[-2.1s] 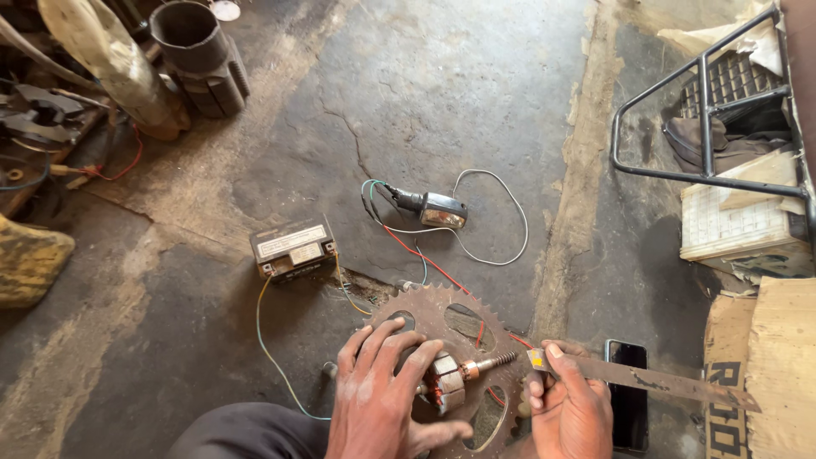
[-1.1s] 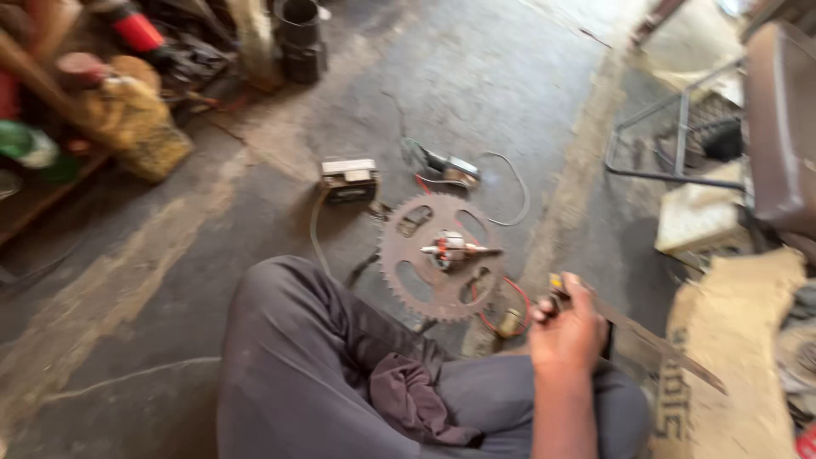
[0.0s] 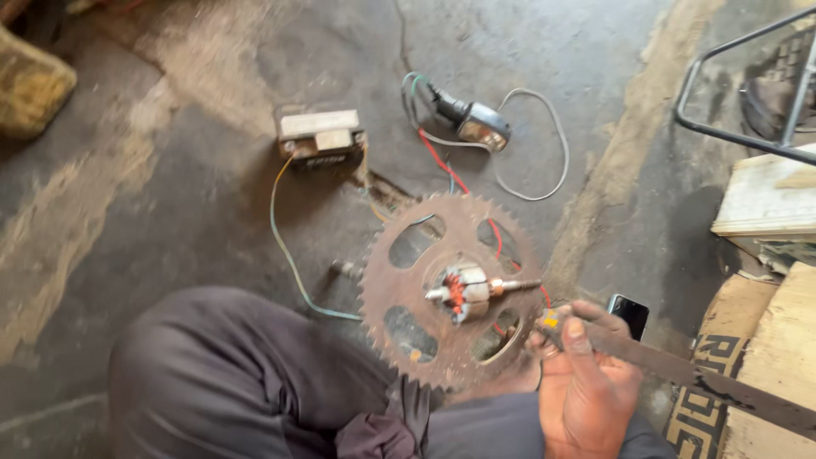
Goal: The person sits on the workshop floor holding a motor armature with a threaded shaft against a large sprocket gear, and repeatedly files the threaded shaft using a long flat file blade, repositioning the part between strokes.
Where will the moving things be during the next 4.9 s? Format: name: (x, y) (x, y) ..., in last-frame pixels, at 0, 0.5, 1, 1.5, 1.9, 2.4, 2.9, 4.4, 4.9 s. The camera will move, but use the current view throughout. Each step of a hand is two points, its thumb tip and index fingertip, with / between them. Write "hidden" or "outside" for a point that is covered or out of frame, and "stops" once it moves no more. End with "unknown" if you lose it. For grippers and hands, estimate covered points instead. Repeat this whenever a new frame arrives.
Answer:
motor armature with threaded shaft: (472, 292) (464, 297) (464, 305) (464, 308) (466, 308) stops
long flat toothed metal blade: (682, 374) (658, 382) (659, 356) (636, 369) (633, 365) (620, 364) (655, 344) (640, 360) (631, 365)
right hand: (572, 324)/(580, 307) (539, 317)/(547, 303) (516, 305)/(508, 313) (503, 312)/(496, 325) (504, 310)/(497, 320) (506, 306)/(505, 313) (510, 297)/(506, 310) (513, 303)/(506, 311) (513, 305)/(504, 310)

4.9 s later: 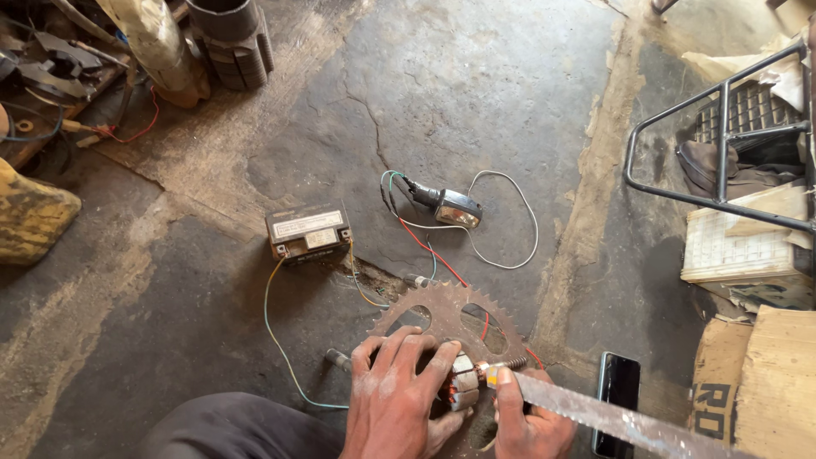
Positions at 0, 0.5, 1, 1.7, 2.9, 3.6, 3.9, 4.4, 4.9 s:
long flat toothed metal blade: (631, 427) (654, 358) (650, 345) (655, 347) (664, 349) (660, 380) (662, 372) (667, 403) (669, 387)
right hand: (507, 374)/(500, 379) (508, 366)/(507, 381) (503, 364)/(500, 373) (504, 366)/(502, 371) (504, 359)/(507, 362) (497, 360)/(504, 360) (499, 361)/(505, 361) (506, 359)/(514, 363) (512, 354)/(511, 368)

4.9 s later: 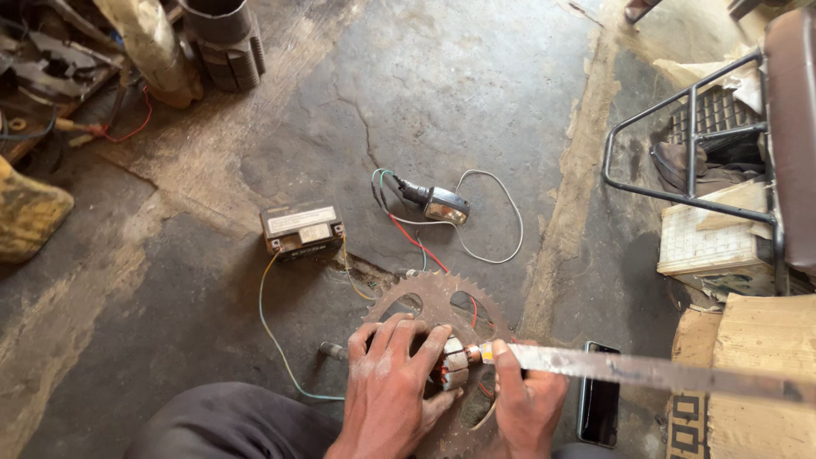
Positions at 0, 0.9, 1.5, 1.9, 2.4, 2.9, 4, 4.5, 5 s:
long flat toothed metal blade: (646, 371) (620, 421) (610, 425) (618, 413) (627, 414) (628, 419) (610, 431) (604, 434) (612, 428)
right hand: (500, 345)/(499, 359) (501, 360)/(494, 372) stops

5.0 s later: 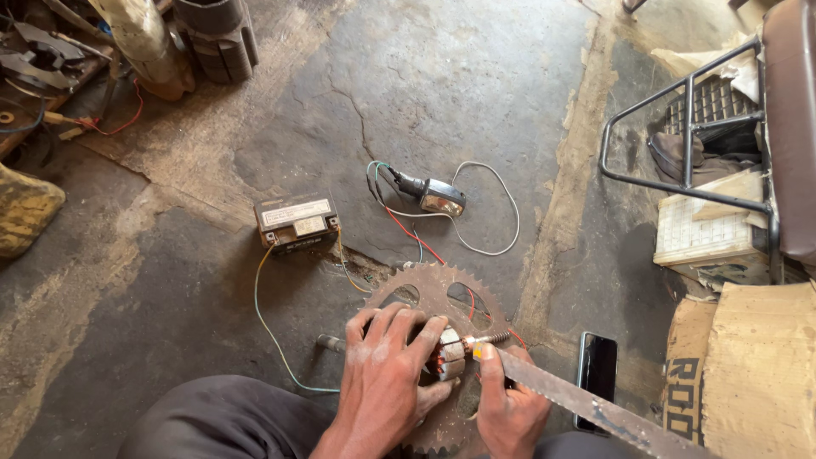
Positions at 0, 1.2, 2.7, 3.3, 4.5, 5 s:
motor armature with threaded shaft: (450, 353) (422, 381) (435, 340) (437, 350) stops
long flat toothed metal blade: (608, 417) (520, 409) (621, 337) (610, 367) stops
left hand: (445, 387)/(441, 320) (407, 385)/(410, 344) (437, 372)/(425, 310) (437, 384)/(428, 318) (444, 388)/(428, 320) (447, 389)/(431, 320)
right hand: (492, 352)/(485, 355) (532, 388)/(516, 366) (473, 321)/(473, 321) (477, 333)/(482, 334) stops

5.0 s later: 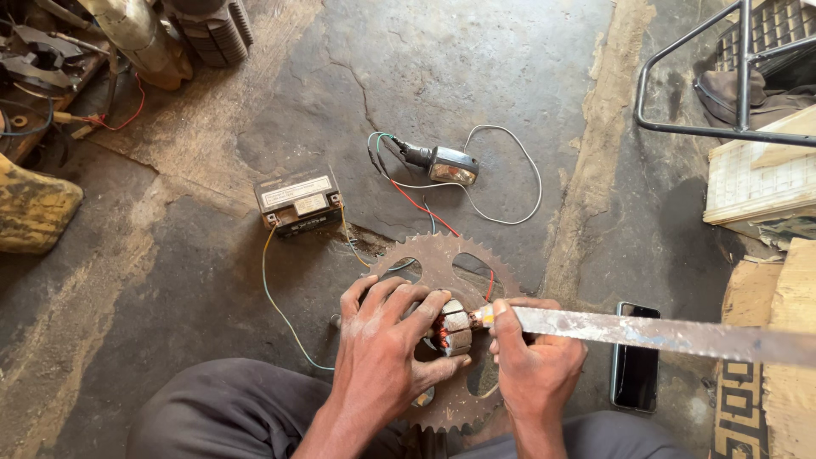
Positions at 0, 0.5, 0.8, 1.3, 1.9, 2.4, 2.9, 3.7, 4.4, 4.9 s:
long flat toothed metal blade: (651, 333) (655, 350) (657, 330) (660, 316) (658, 299) (659, 319) (660, 317) (660, 320) (664, 319) (667, 297)

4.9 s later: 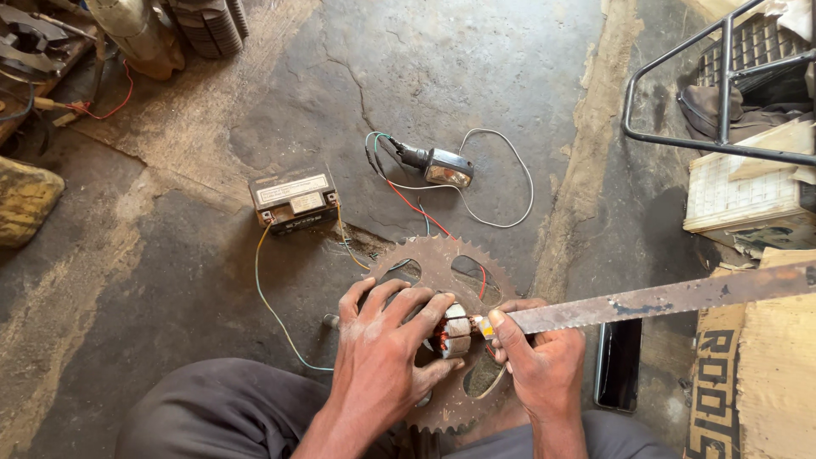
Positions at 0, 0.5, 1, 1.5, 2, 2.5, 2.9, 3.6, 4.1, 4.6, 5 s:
long flat toothed metal blade: (651, 302) (652, 286) (660, 308) (656, 354) (658, 354) (662, 360) (658, 345) (668, 338) (673, 325) (665, 354) (663, 344)
left hand: (455, 368)/(449, 298) (454, 365)/(448, 295) (448, 361)/(441, 293) (450, 365)/(441, 294) (450, 364)/(438, 293) (450, 361)/(439, 290) (453, 362)/(439, 288) (454, 353)/(437, 282) (452, 351)/(436, 281) (450, 359)/(440, 289) (451, 360)/(442, 290)

